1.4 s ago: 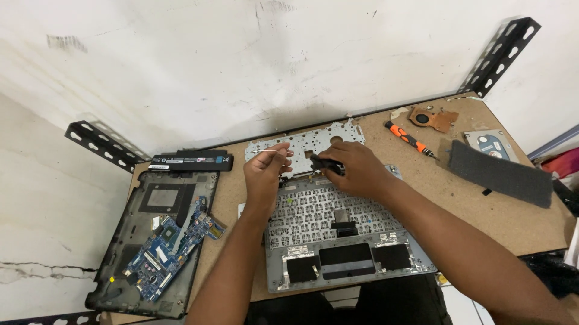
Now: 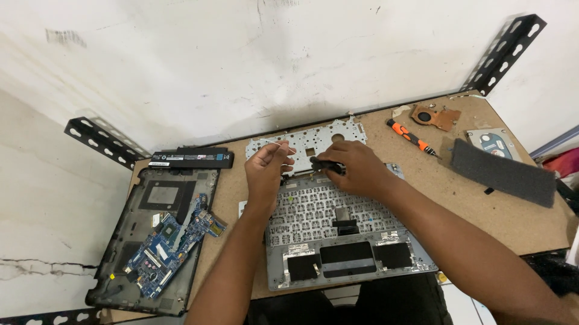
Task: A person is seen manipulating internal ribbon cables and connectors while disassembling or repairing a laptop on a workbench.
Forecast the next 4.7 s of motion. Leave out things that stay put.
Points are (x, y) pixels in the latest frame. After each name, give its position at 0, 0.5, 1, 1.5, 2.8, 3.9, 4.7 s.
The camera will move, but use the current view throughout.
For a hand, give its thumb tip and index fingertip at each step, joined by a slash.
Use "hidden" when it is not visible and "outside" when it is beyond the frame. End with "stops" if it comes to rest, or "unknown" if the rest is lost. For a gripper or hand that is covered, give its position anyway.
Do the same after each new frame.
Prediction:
small black sponge: (327, 166) (327, 167) (331, 161) (333, 161) (328, 158) (331, 157) (361, 128)
thin white wire: (277, 145) (276, 145) (270, 143) (271, 143) (302, 151) (307, 152) (332, 173)
left hand: (284, 147)/(288, 144) (284, 149)/(287, 144) (278, 147)/(282, 142) (277, 147)/(282, 142) (317, 164)/(312, 145) (333, 183)/(336, 175) (325, 172)/(326, 170)
right hand: (325, 169)/(316, 160) (326, 171)/(317, 161) (331, 165)/(324, 155) (332, 166)/(327, 156) (324, 159)/(319, 148) (323, 157)/(323, 148) (349, 127)/(359, 118)

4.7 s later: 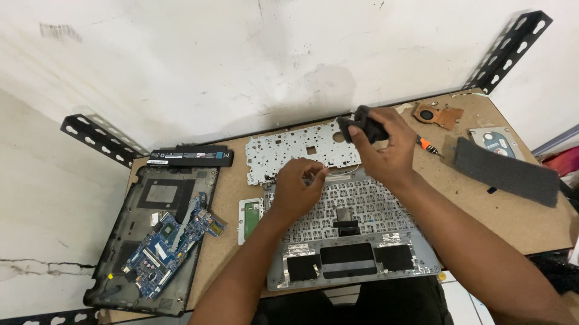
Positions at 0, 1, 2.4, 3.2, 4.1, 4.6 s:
small black sponge: (363, 126) (332, 159) (344, 141) (352, 139) (334, 155) (337, 154)
thin white wire: (333, 172) (305, 158) (288, 148) (287, 149) (281, 142) (281, 143)
left hand: (325, 170)/(326, 168) (307, 153)/(311, 160) (289, 146)/(294, 150) (290, 150)/(296, 156) (291, 155)/(296, 160) (293, 156)/(297, 160)
right hand: (350, 125)/(361, 116) (333, 167)/(327, 153) (343, 140)/(336, 132) (353, 143)/(343, 129) (336, 162)/(327, 148) (338, 159)/(333, 150)

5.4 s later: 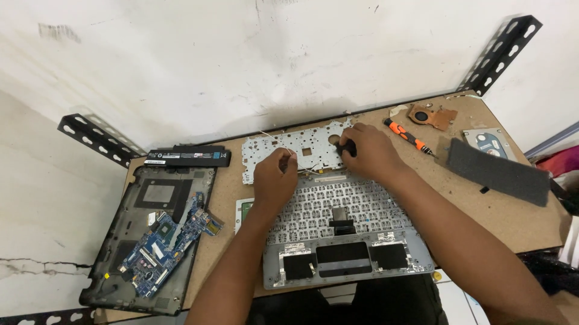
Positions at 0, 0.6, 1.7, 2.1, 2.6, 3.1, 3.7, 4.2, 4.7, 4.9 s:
small black sponge: (346, 148) (343, 150) (338, 154) (336, 154) (333, 156) (338, 153) (340, 150) (348, 140) stops
thin white wire: (279, 144) (279, 143) (283, 153) (275, 149) (277, 151) (277, 148) (277, 161) hidden hidden hidden
left hand: (292, 158)/(296, 162) (292, 158)/(297, 160) (282, 148)/(293, 145) (282, 148)/(293, 144) (282, 149)/(293, 144) (287, 147)/(293, 147) (286, 150)/(285, 156) (282, 151)/(277, 155) (282, 148)/(271, 150) (277, 146)/(267, 145)
right hand: (346, 152)/(343, 146) (340, 154)/(338, 149) (327, 159)/(328, 153) (338, 155)/(328, 149) (332, 160)/(326, 150) (335, 159)/(332, 146) (340, 158)/(333, 144) (348, 146)/(350, 133) stops

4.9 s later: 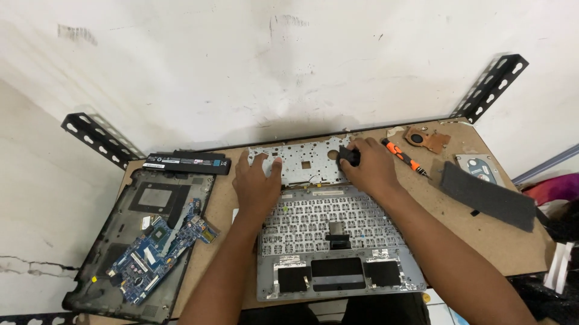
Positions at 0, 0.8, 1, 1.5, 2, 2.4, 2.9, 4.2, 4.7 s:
small black sponge: (348, 156) (344, 158) (331, 167) (335, 166) (341, 165) (341, 166) (333, 172) (332, 173) (337, 169)
left hand: (277, 159)/(267, 156) (273, 154)/(267, 156) (274, 154)/(267, 157) (280, 155)/(268, 159) (279, 159)/(269, 160) (279, 156)/(269, 159) (281, 158)/(270, 159) (282, 164)/(275, 161) (276, 171)/(265, 162)
right hand: (345, 159)/(350, 150) (340, 163)/(343, 151) (330, 171)/(328, 159) (331, 172)/(329, 157) (342, 169)/(335, 159) (339, 171)/(339, 163) (331, 175)/(328, 165) (341, 173)/(327, 170) (345, 170)/(331, 166)

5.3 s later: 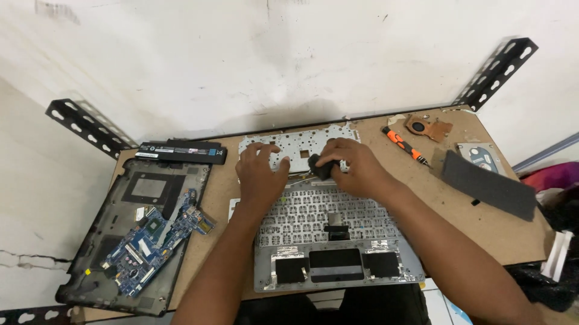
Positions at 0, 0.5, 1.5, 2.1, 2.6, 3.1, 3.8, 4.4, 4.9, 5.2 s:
small black sponge: (321, 166) (328, 166) (328, 183) (310, 176) (308, 171) (309, 172) (314, 177) (320, 183) (319, 183) (327, 185)
black keyboard ribbon cable: (337, 230) (337, 230) (337, 230) (337, 230) (337, 230) (337, 227) (334, 211) stops
left hand: (284, 159)/(278, 153) (296, 160)/(297, 155) (330, 190)/(334, 176) (312, 178)/(317, 167) (311, 174)/(306, 164) (317, 173)/(313, 170) (318, 180)/(319, 185) (315, 173)/(321, 186) (306, 165)/(321, 175) (322, 177)/(328, 174)
right hand: (335, 167)/(317, 167) (340, 164)/(328, 169) (338, 148)/(328, 145) (338, 166)/(334, 165) (339, 259)/(321, 211) (332, 228)/(327, 222) (335, 195)/(334, 184) (336, 194)/(333, 175) stops

